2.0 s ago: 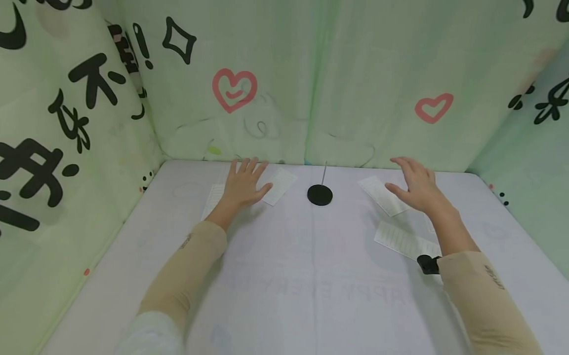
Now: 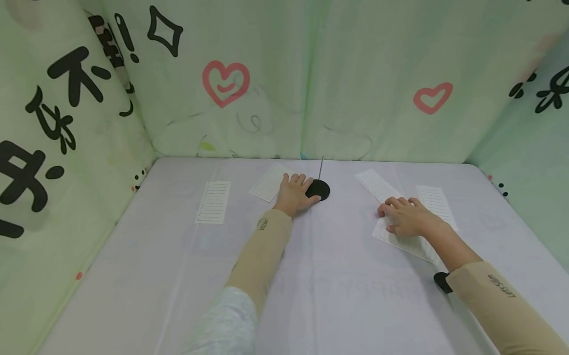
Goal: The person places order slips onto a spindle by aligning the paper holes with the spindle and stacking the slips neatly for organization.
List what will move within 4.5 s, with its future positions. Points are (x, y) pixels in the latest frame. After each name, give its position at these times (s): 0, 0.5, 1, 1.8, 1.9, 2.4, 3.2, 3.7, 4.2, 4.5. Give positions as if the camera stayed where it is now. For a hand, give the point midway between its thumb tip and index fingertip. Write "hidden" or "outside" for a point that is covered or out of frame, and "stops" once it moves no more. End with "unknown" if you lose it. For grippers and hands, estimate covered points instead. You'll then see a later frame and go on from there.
white lined order slip: (405, 240) (404, 239) (403, 238) (388, 226) (384, 220) (368, 211) (355, 200) (349, 201) (347, 172) (345, 169)
right hand: (388, 221) (391, 223) (391, 223) (388, 199) (387, 194) (374, 186) (357, 173) (350, 174) (361, 176) (367, 176)

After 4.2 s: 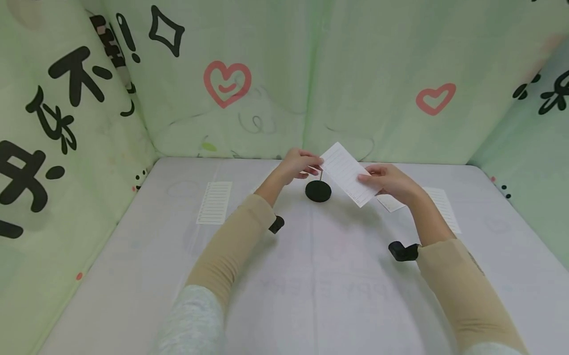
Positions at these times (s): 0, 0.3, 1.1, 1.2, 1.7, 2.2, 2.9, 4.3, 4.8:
white lined order slip: (349, 174) (347, 170) (347, 170) (347, 169) (346, 168) (345, 166) (342, 178) (340, 200) (340, 201)
left hand: (330, 163) (328, 159) (328, 157) (328, 156) (328, 154) (327, 153) (325, 166) (322, 188) (322, 188)
right hand: (363, 177) (369, 178) (368, 176) (369, 175) (367, 174) (365, 175) (363, 184) (361, 208) (361, 209)

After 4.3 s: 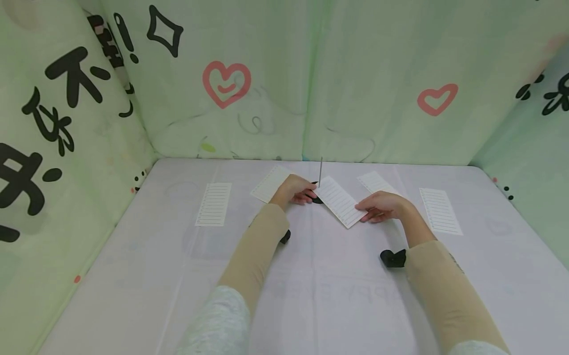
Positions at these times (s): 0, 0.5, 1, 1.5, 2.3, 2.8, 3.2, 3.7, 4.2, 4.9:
right hand: (362, 209) (362, 210) (365, 205) (376, 179) (378, 176) (378, 177) (379, 177) (381, 172) (387, 166) (382, 170)

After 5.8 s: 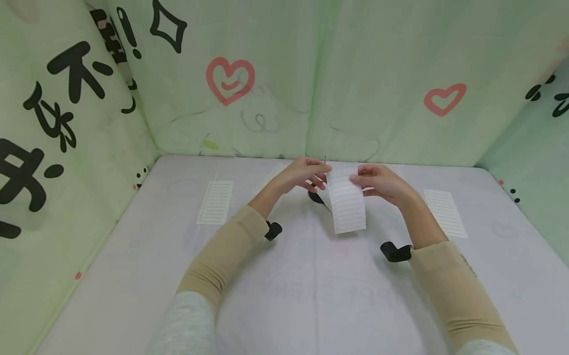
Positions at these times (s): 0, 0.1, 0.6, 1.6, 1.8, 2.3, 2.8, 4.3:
white lined order slip: (346, 201) (346, 203) (345, 208) (348, 175) (349, 172) (347, 172) (347, 171) (346, 186)
left hand: (337, 172) (337, 175) (334, 184) (328, 159) (328, 157) (328, 158) (328, 157) (327, 173)
right hand: (357, 177) (355, 178) (352, 182) (369, 179) (370, 176) (368, 176) (368, 175) (365, 189)

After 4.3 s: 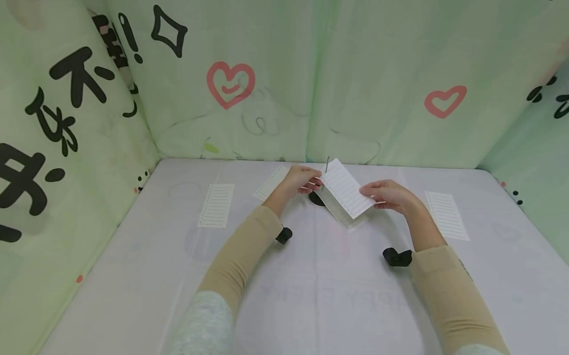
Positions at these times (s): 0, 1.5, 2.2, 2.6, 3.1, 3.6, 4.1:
white lined order slip: (347, 188) (343, 203) stops
left hand: (328, 175) (324, 191) stops
right hand: (365, 191) (363, 208) (363, 208) (366, 204) (402, 192) (439, 192) (449, 197)

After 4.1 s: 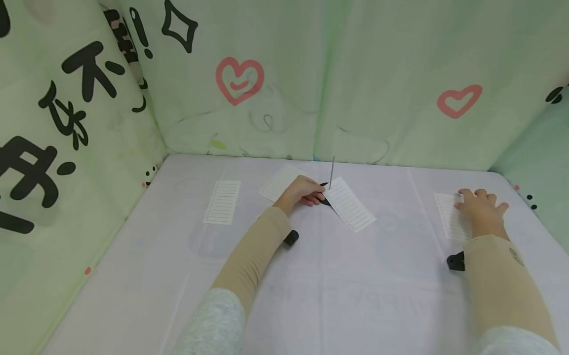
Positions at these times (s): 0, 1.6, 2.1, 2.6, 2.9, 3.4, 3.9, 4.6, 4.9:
white lined order slip: (453, 217) hidden (450, 215) (440, 202) (421, 191) (390, 189) (359, 198) (353, 209) (352, 198)
left hand: (330, 190) (330, 190) (330, 190) (330, 190) (331, 190) (326, 185) (338, 179) (337, 188) (335, 179)

